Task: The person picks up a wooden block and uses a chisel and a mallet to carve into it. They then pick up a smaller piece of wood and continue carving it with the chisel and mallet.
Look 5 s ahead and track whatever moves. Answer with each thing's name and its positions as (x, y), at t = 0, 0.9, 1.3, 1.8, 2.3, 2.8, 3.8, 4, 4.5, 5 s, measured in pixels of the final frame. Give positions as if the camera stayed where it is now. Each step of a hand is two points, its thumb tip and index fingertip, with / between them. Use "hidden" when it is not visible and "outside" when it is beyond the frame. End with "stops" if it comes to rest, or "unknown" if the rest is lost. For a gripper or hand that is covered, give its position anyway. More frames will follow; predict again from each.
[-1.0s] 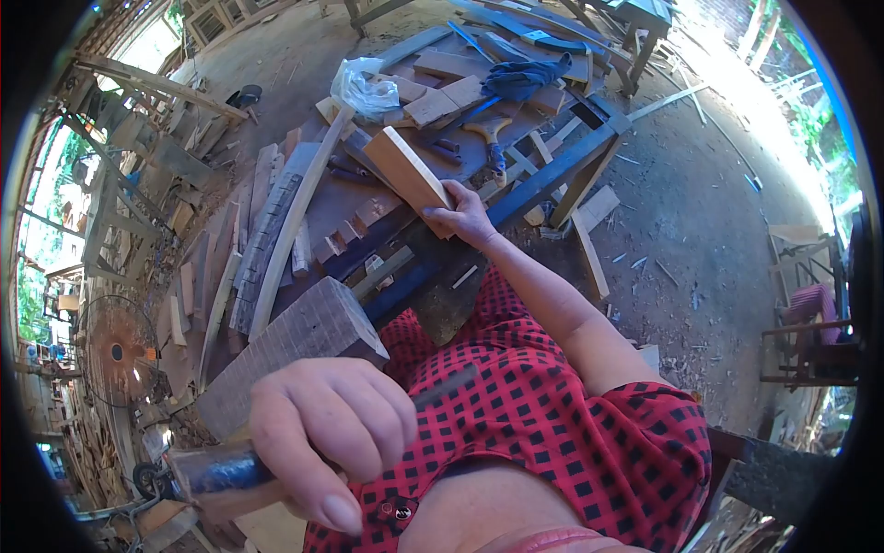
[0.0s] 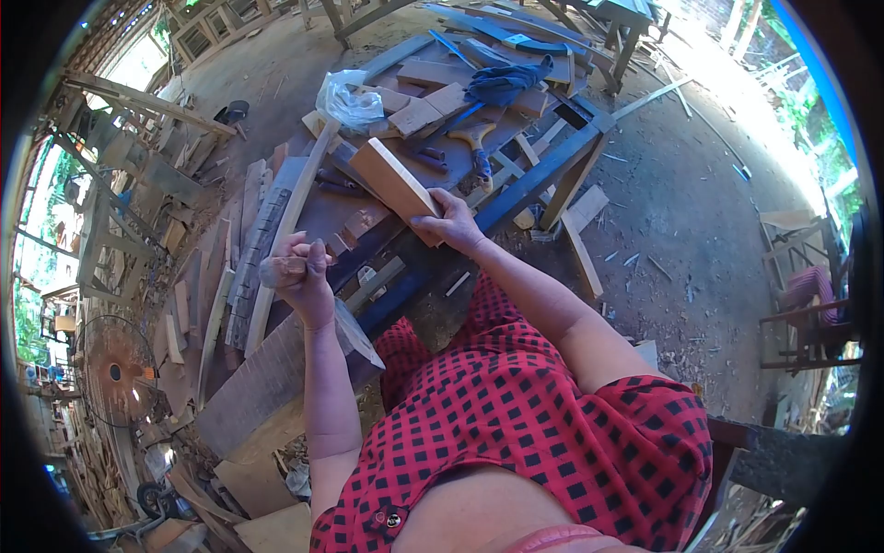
left hand: (309, 242)/(299, 240) (323, 248)/(305, 239) (324, 249)/(308, 241) (325, 250)/(310, 243) (327, 250)/(310, 243) (323, 251)/(309, 243) stops

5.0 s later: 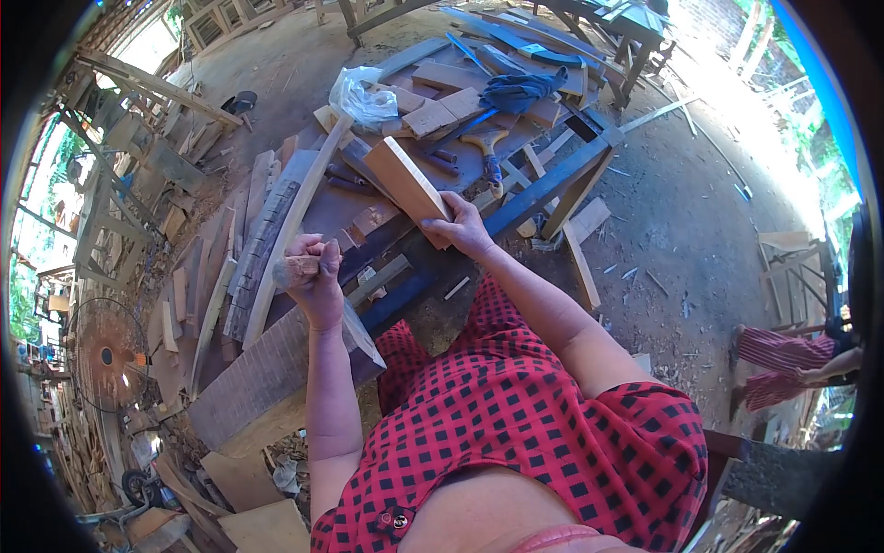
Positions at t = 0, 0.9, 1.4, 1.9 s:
wooden-handled chisel: (307, 265) (304, 262) (246, 249) (271, 226)
left hand: (331, 244)/(319, 239) (330, 244)/(318, 239) (239, 213)/(243, 221) (283, 205)/(282, 210)

